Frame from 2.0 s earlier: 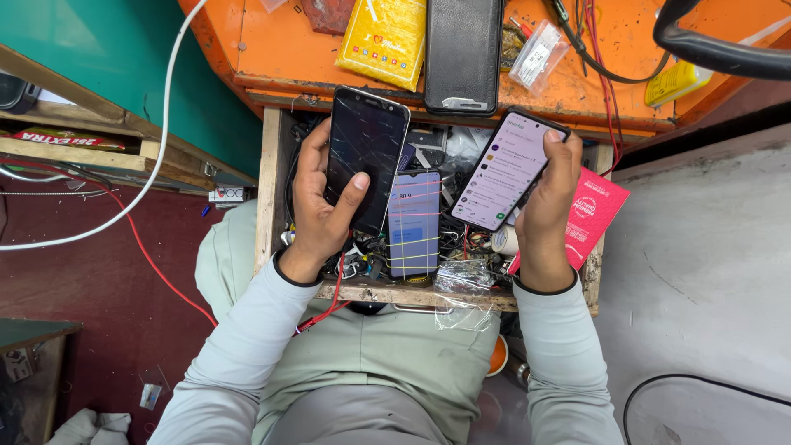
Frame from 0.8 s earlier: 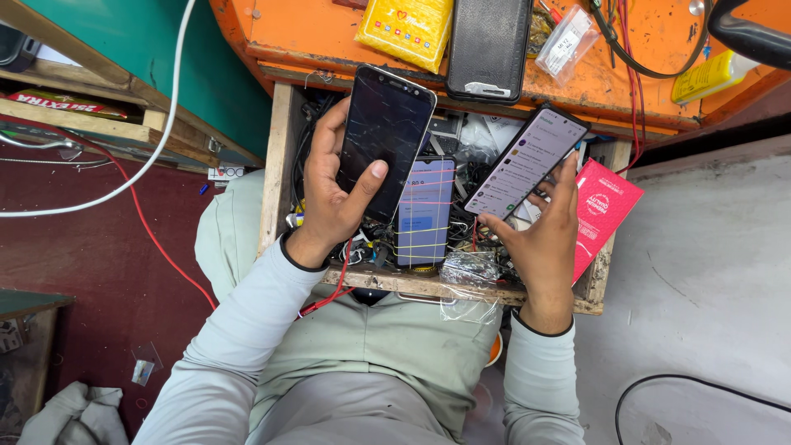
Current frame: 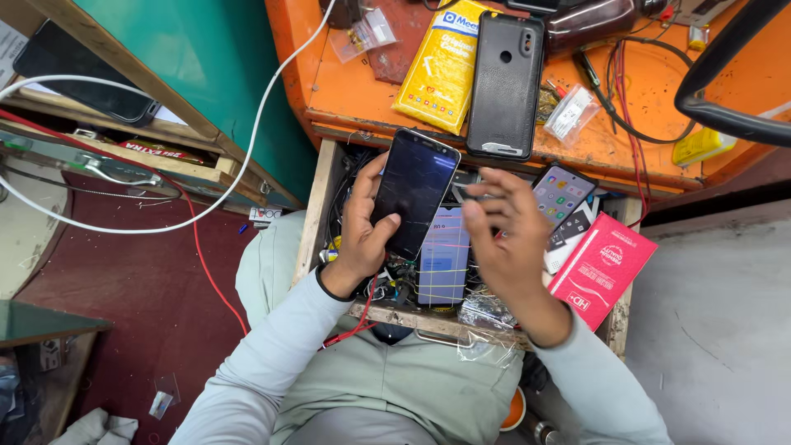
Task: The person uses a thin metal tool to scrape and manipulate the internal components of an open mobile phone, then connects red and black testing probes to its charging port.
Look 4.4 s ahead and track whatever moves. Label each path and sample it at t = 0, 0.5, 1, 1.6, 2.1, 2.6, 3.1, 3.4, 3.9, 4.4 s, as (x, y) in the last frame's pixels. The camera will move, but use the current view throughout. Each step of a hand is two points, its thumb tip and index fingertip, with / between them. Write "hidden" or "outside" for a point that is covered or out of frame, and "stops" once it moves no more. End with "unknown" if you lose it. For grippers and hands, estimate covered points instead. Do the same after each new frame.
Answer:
opened phone with cracked screen and exposed battery: (413, 192) (419, 189) (408, 201) (375, 193) (377, 187) (388, 195) (381, 196) (383, 186) (402, 193) (404, 195)
red charging cable: (205, 266) (205, 266) (205, 266) (205, 266) (205, 266) (206, 272) (202, 264) (199, 267) (184, 263) (184, 263)
left hand: (399, 217)/(392, 153) (403, 220)/(394, 152) (424, 241)/(400, 158) (348, 192)/(423, 177) (354, 192)/(404, 184) (397, 225)/(391, 157) (385, 223)/(388, 163) (409, 228)/(373, 156) (428, 224)/(375, 155) (409, 216)/(375, 153)
right hand: (470, 206)/(487, 174) (419, 222)/(415, 197) (437, 235)/(418, 204) (474, 225)/(456, 212) (607, 226)/(596, 206) (388, 277)/(381, 268) (382, 275)/(374, 268) (346, 322)/(348, 311) (461, 196)/(433, 174) (409, 236)/(431, 167)

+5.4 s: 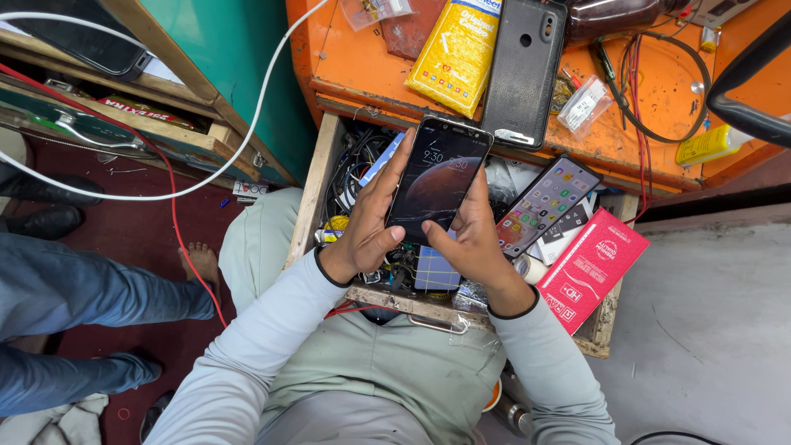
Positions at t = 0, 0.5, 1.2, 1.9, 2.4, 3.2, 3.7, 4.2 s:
opened phone with cracked screen and exposed battery: (439, 180) (444, 181) (458, 180) (453, 182) (460, 183) (433, 181) (381, 175) (370, 172)
left hand: (400, 230)/(406, 138) (414, 224)/(413, 139) (441, 229)/(426, 141) (446, 219)/(426, 134) (445, 234)/(425, 144) (452, 243)/(406, 132) (360, 203)/(416, 128) (344, 191)/(407, 118)
right hand: (427, 224)/(465, 149) (474, 200)/(461, 145) (501, 203)/(479, 140) (508, 214)/(477, 141) (521, 216)/(487, 144) (484, 253)/(456, 155) (407, 252)/(410, 200) (395, 243)/(387, 232)

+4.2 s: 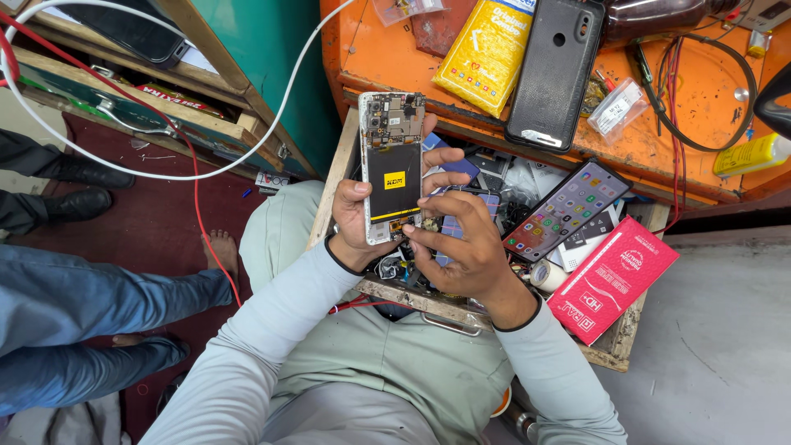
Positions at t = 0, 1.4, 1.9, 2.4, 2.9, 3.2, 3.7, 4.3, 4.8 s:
opened phone with cracked screen and exposed battery: (393, 168) (461, 163) (462, 168) (405, 184) (400, 186) (400, 184) (423, 164) (412, 167) (399, 186)
left hand: (367, 186)/(434, 115) (437, 227)/(427, 122) (431, 229)/(431, 124) (419, 221)/(449, 128) (390, 205)/(450, 129) (396, 204)/(443, 130) (423, 184)/(406, 115) (420, 185)/(419, 127) (390, 155)/(432, 128)
right hand: (413, 241)/(406, 229) (495, 209)/(477, 153) (477, 191)/(467, 157) (428, 257)/(424, 180) (414, 258)/(424, 180) (406, 258)/(423, 182) (444, 210)/(438, 167) (418, 234)/(423, 180) (413, 240)/(415, 186)

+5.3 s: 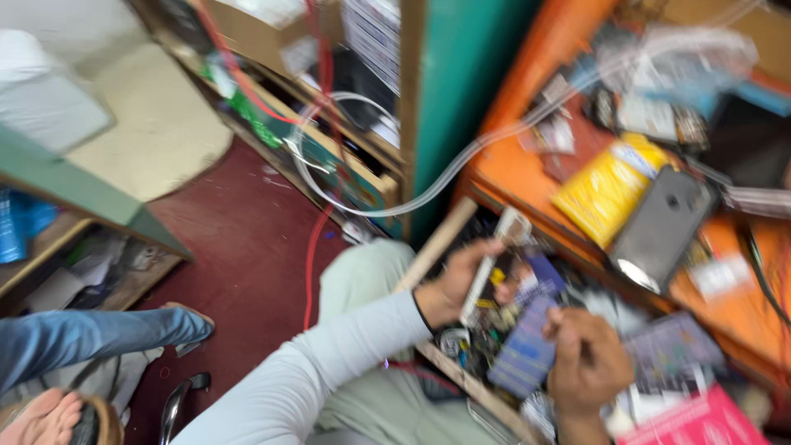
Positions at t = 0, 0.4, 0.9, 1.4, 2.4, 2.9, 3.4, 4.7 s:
opened phone with cracked screen and exposed battery: (492, 269) (504, 275) (503, 273) (503, 273) (489, 274) (489, 273) (509, 286) (507, 305)
metal tweezers: hidden hidden hidden hidden hidden (639, 312) (676, 320) (623, 318)
left hand: (496, 239)/(522, 254) (501, 249)/(532, 264) (500, 250)/(532, 264) (501, 251)/(533, 267) (494, 243)/(523, 262) (485, 247)/(530, 265) (510, 253)/(558, 288) (523, 261)/(563, 308)
right hand: (568, 320)/(559, 316) outside/(742, 436) (667, 369)/(658, 378) (586, 417)/(595, 407) (570, 328)/(575, 304) (617, 311)/(624, 310) (707, 332)/(692, 314) (575, 316)/(607, 306)

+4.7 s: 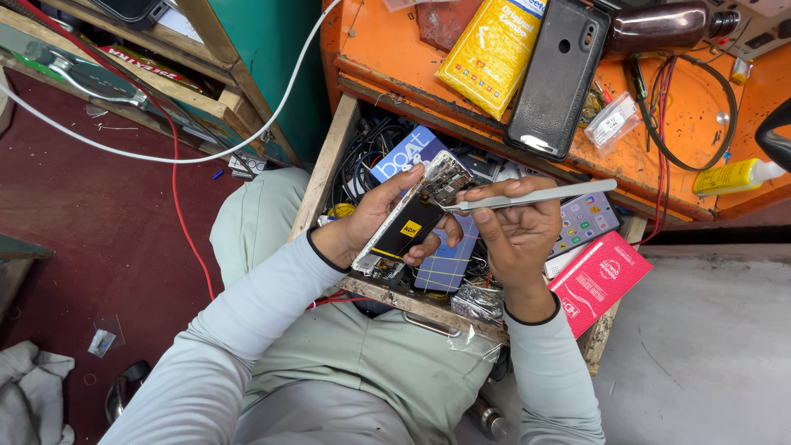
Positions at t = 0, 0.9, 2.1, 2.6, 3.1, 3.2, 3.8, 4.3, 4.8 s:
left hand: (416, 161)/(469, 201) (420, 166)/(468, 223) (421, 168)/(466, 226) (421, 169)/(467, 223) (418, 166)/(468, 221) (418, 167)/(469, 221) (417, 168)/(475, 207) (416, 167)/(477, 205) (416, 168)/(478, 200)

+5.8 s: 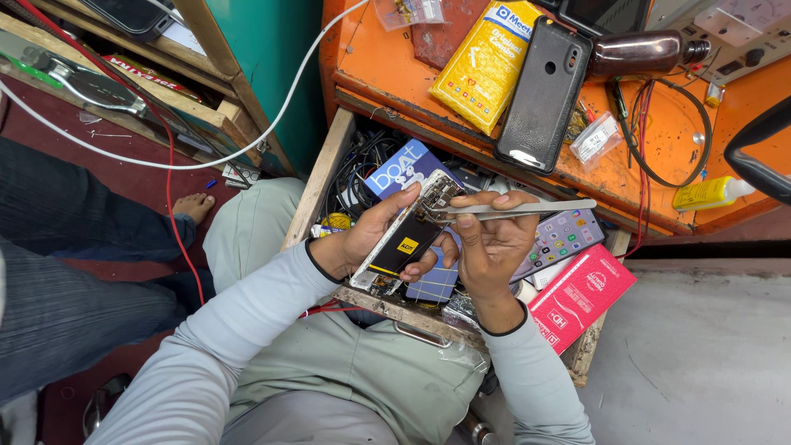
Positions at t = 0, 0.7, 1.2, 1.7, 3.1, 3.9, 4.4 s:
opened phone with cracked screen and exposed battery: (408, 232) (413, 233) (412, 215) (417, 185) (412, 174) (413, 174) (416, 180)
metal tweezers: (510, 209) (521, 201) (532, 192) (528, 190) (470, 185) hidden hidden
left hand: (411, 181)/(470, 213) (421, 177)/(476, 209) (406, 162)/(467, 209) (391, 148)/(458, 186) (446, 201)/(395, 133) (443, 198)/(405, 136) (444, 204)/(412, 142)
right hand: (463, 216)/(500, 203) (474, 211)/(506, 195) (492, 206)/(519, 187) (493, 199)/(514, 176) (467, 211)/(463, 175) (510, 193)/(480, 211) (538, 198)/(509, 217)

